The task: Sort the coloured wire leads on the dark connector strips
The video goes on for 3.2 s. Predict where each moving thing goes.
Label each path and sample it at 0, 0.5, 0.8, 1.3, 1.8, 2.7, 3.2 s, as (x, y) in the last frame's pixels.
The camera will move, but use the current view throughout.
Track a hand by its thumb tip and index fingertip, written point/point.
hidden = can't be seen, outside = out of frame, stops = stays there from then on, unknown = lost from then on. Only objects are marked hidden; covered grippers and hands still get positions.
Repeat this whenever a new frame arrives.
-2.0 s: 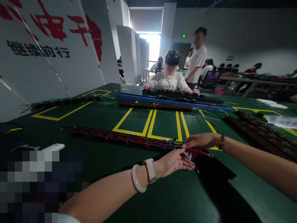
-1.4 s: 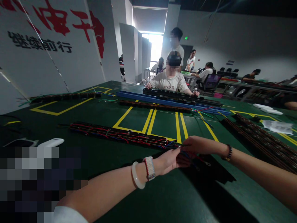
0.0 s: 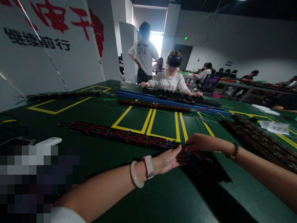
dark connector strip with red wiring: (126, 136) (120, 135) stops
left hand: (181, 146)/(188, 152) (181, 147)/(182, 149) (182, 148)/(184, 149) (179, 147)/(184, 154) (179, 147)/(184, 153) (181, 150)/(184, 157) (182, 152)/(186, 152)
right hand: (185, 150)/(192, 152) (188, 152)/(182, 150) (183, 152)/(182, 154) (184, 138)/(184, 139) (187, 141)/(182, 137) (173, 129)/(176, 133) (159, 136)/(160, 136)

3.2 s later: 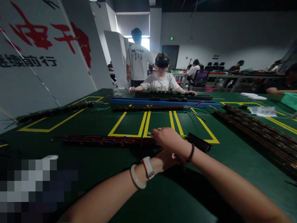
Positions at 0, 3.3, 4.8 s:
right hand: (154, 138)/(155, 137) (165, 149)/(169, 142) unknown

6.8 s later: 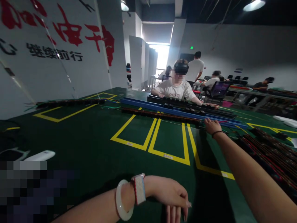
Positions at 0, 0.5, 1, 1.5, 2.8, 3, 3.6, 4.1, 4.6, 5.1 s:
dark connector strip with copper rails and coloured leads: (162, 116) (158, 116) (143, 123) (103, 136) (113, 144) stops
left hand: (188, 207)/(182, 213) (190, 211)/(183, 213) (192, 211)/(187, 220) (192, 212)/outside (192, 201)/outside (192, 197)/(202, 221) (187, 186)/(199, 212) (188, 189)/(198, 210) (188, 191)/(199, 217) (184, 178)/(192, 205)
right hand: (208, 123)/(205, 120) (208, 124)/(208, 126) (197, 135)/(201, 135) (158, 157)/(162, 155) (177, 181)/(181, 185) (176, 182)/(182, 185) (177, 182)/(180, 182) (178, 183)/(179, 181) (178, 183)/(180, 182) (183, 179)/(187, 181)

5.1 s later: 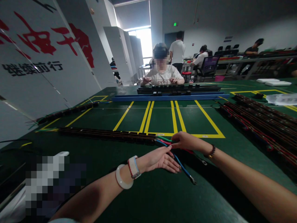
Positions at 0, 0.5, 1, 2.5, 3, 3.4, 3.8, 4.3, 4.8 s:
dark connector strip with copper rails and coloured leads: (110, 135) (109, 135) (110, 136) (108, 135) (105, 135) (103, 136) (102, 137) (102, 136) (105, 135)
left hand: (170, 145)/(177, 161) (168, 143)/(173, 147) (169, 145)/(172, 146) (166, 145)/(169, 148) (166, 144)/(170, 148) (167, 144)/(171, 147) (166, 147)/(170, 149) (166, 147)/(169, 149) (168, 147)/(170, 151)
right hand: (170, 147)/(175, 147) (171, 146)/(174, 148) (172, 149)/(171, 149) (173, 132)/(175, 133) (179, 151)/(171, 144) (176, 155)/(170, 153) (168, 137)/(167, 139) (146, 131)/(151, 131) (172, 143)/(172, 140)

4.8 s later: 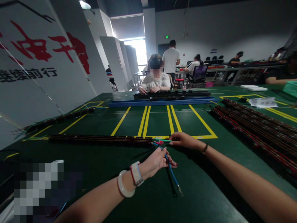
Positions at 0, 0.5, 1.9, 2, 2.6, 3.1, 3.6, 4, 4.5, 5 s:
left hand: (166, 148)/(169, 153) (163, 155)/(161, 162) (167, 149)/(170, 155) (167, 149)/(171, 155) (166, 150)/(170, 155) (165, 144)/(171, 148) (166, 144)/(171, 145) (166, 144)/(169, 147) stops
right hand: (170, 145)/(170, 142) (169, 143)/(170, 143) (165, 145)/(169, 148) (167, 153)/(166, 148) (173, 152)/(170, 144) (172, 155)/(172, 147) (167, 150)/(163, 148) (168, 156)/(166, 152) (171, 165)/(175, 159) (178, 160)/(180, 158)

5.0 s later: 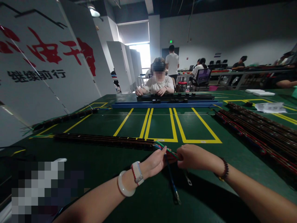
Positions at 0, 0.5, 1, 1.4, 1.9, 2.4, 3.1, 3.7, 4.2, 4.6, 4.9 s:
left hand: (168, 147)/(171, 151) (167, 148)/(170, 152) (166, 148)/(168, 154) (166, 147)/(169, 153) (167, 147)/(171, 152) (165, 151)/(168, 151) (164, 150)/(167, 152) (164, 152)/(164, 158) unknown
right hand: (181, 164)/(182, 162) (181, 144)/(183, 145) (169, 130)/(172, 127) (170, 131)/(173, 129) (176, 167)/(167, 158) (172, 146)/(169, 146) (153, 139)/(155, 141) (166, 141)/(163, 139) (165, 141)/(162, 138) (166, 141)/(163, 138) (165, 135)/(158, 136)

